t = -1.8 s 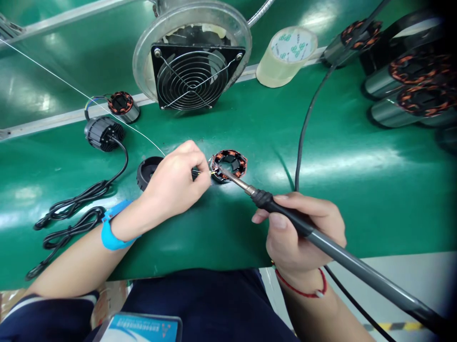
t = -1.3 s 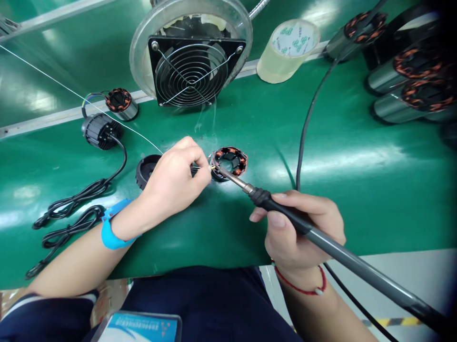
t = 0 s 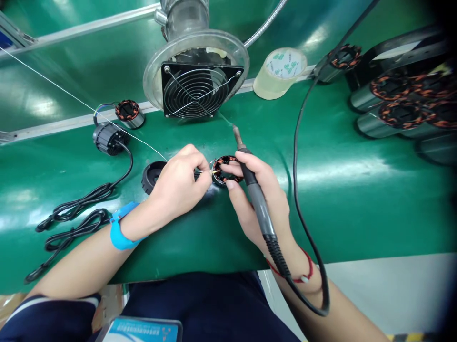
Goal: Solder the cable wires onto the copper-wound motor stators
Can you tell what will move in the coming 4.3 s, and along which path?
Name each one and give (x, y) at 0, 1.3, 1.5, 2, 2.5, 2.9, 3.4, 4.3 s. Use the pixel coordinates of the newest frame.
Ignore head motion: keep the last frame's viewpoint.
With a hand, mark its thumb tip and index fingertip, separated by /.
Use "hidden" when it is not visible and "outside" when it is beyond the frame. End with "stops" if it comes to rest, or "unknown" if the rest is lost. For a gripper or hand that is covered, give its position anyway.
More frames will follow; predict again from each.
soldering iron: (257, 198) (248, 189) (238, 182) (291, 237) (284, 233) (286, 233) (288, 226) (250, 190)
thin solder wire: (89, 107) (83, 97) (82, 96) (99, 103) (110, 110) (109, 111) (109, 111) (84, 114)
left hand: (203, 171)/(205, 181) (203, 174)/(207, 185) (201, 171)/(206, 179) (200, 174)/(204, 185) (201, 173)/(204, 184) (202, 173)/(204, 183) (203, 173)/(204, 183) (195, 174)/(198, 169)
right hand: (228, 183)/(233, 155) (226, 179)/(222, 157) (218, 173)/(217, 149) (255, 221)/(268, 202) (251, 222)/(260, 205) (253, 221)/(262, 204) (256, 214)/(265, 198) (225, 182)/(221, 154)

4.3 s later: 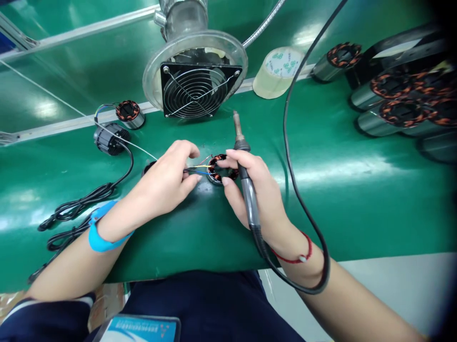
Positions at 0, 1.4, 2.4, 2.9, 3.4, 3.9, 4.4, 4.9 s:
soldering iron: (248, 188) (234, 186) (211, 184) (197, 186) (247, 188) (236, 199) (222, 183) (230, 179)
copper-wound stator: (221, 169) (212, 178) (199, 173) (183, 174) (215, 182) (210, 179) (205, 181) (209, 182)
black cable with round cap: (151, 169) (150, 156) (159, 157) (147, 158) (153, 157) (163, 159) (165, 154) (170, 157)
thin solder wire: (84, 115) (78, 92) (52, 66) (30, 67) (54, 91) (82, 84) (65, 79) (63, 92)
left hand: (194, 173)/(197, 168) (181, 171)/(182, 173) (171, 175)/(172, 175) (174, 176)/(169, 182) (181, 178)/(181, 179) (205, 184)/(203, 184) (191, 173)/(180, 188) (205, 169)/(196, 178)
right hand: (224, 180)/(219, 153) (218, 180)/(210, 156) (199, 174)/(185, 157) (184, 174)/(166, 162) (223, 177)/(214, 153) (219, 186)/(210, 167) (210, 174)/(196, 156) (215, 169)/(210, 147)

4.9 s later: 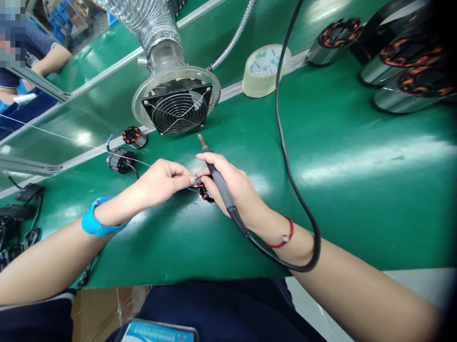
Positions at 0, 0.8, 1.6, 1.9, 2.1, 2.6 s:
soldering iron: (221, 186) (220, 194) (220, 192) (224, 193) (224, 193) (230, 182)
copper-wound stator: (205, 190) (204, 190) (202, 193) (204, 192) (205, 189) (183, 182)
black cable with round cap: (164, 173) (161, 172) (160, 170) (163, 170) (160, 170) (125, 168)
thin solder wire: (79, 142) (83, 131) (84, 133) (86, 130) (79, 130) (47, 129)
left hand: (196, 180)/(191, 188) (196, 184)/(197, 189) (190, 186)/(193, 190) (197, 186)/(201, 187) (188, 185)/(193, 178) (162, 167)/(163, 176)
right hand: (207, 178)/(197, 160) (206, 187)/(195, 169) (203, 185)/(193, 165) (210, 184)/(198, 167) (207, 190)/(197, 167) (211, 182)/(207, 160)

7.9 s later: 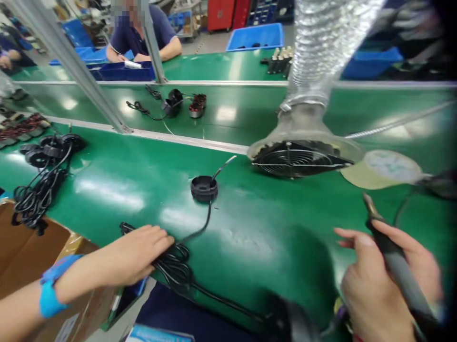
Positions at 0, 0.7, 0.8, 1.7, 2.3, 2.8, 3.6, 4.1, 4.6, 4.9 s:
soldering iron: hidden (425, 281) (431, 276) outside outside (347, 235) (301, 239) (302, 237) (304, 235) (334, 243)
copper-wound stator: hidden outside outside outside outside (330, 217) (281, 226) (285, 225) (289, 225) (304, 226)
black cable with round cap: (204, 188) (222, 187) (222, 208) (232, 242) stops
black cable with round cap: (287, 318) (213, 208) (211, 227) (221, 251) stops
thin solder wire: hidden hidden hidden (194, 150) (191, 126) (184, 111) (202, 134) (196, 133) (197, 131) (210, 136)
left hand: (153, 261)/(175, 246) (227, 175)/(227, 176) (233, 188)/(235, 195) (235, 171)/(217, 179) (255, 193)/(245, 192) (272, 217)/(261, 219) (286, 210)/(272, 216) (283, 214)/(270, 220) (283, 229)/(272, 236) (235, 229)/(241, 226)

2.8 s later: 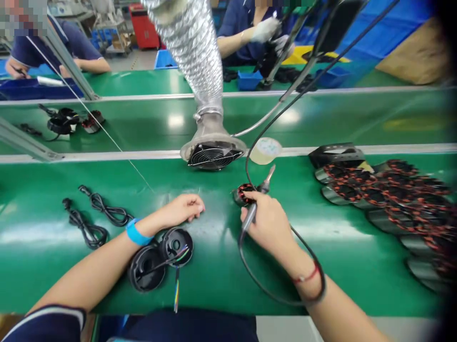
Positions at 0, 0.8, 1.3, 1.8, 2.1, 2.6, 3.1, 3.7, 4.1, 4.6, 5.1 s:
soldering iron: (255, 205) (229, 220) (229, 218) (230, 216) (245, 215) (238, 233) (231, 219) (238, 220) (240, 228) (274, 230) (264, 231)
copper-wound stator: (244, 196) (215, 215) (217, 213) (218, 212) (227, 209) stops
black cable with round cap: (177, 247) (177, 247) (177, 247) (177, 247) (177, 247) (180, 230) (183, 231) (188, 229) (187, 229) (192, 219) (194, 216)
thin solder wire: (107, 135) (129, 154) (121, 155) (121, 153) (135, 156) (133, 156) (137, 151) (153, 149) (143, 155) (148, 150) (147, 153)
left hand: (207, 210)/(203, 214) (213, 201)/(207, 209) (212, 204)/(206, 213) (214, 217)/(210, 226) (177, 232)/(183, 227) (184, 224)/(179, 233) (193, 224)/(180, 236) (212, 211)/(202, 227) (215, 220)/(210, 231) (210, 198)/(208, 202) (210, 197)/(210, 202)
right hand: (245, 207)/(245, 197) (212, 226)/(213, 206) (214, 223)/(215, 205) (215, 221)/(217, 202) (228, 221)/(233, 194) (221, 230)/(217, 213) (211, 211)/(221, 195) (213, 216)/(231, 198) (215, 218)/(230, 205) (255, 220)/(257, 207) (249, 222)/(252, 216)

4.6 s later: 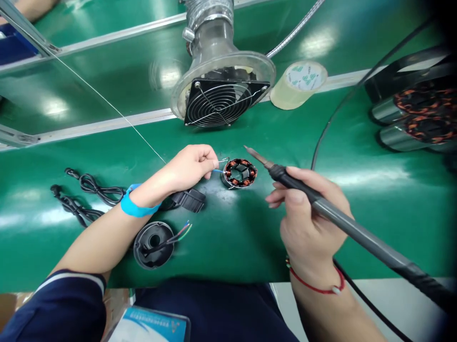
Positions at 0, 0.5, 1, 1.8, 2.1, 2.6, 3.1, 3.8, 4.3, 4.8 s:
soldering iron: (314, 200) (297, 203) (294, 203) (293, 203) (293, 203) (317, 197) (254, 179) (250, 178) (262, 176) (285, 186)
thin solder wire: (114, 109) (114, 116) (117, 117) (116, 119) (117, 120) (110, 116) (103, 112) (89, 124) (114, 110) (121, 106)
left hand: (215, 165)/(213, 171) (216, 164)/(215, 170) (215, 163)/(216, 169) (215, 164)/(215, 169) (216, 163)/(216, 169) (218, 162)/(216, 167) (216, 161)/(215, 167) (215, 159)/(211, 162) (225, 167)/(218, 178) (214, 173)/(213, 179)
right hand: (282, 188)/(286, 170) (273, 192)/(277, 183) (266, 192)/(272, 181) (267, 193)/(273, 182) (267, 194)/(274, 181) (274, 175)/(282, 145) (229, 175)/(243, 148) (224, 171)/(238, 145) (227, 171)/(248, 141) (252, 169)/(263, 144)

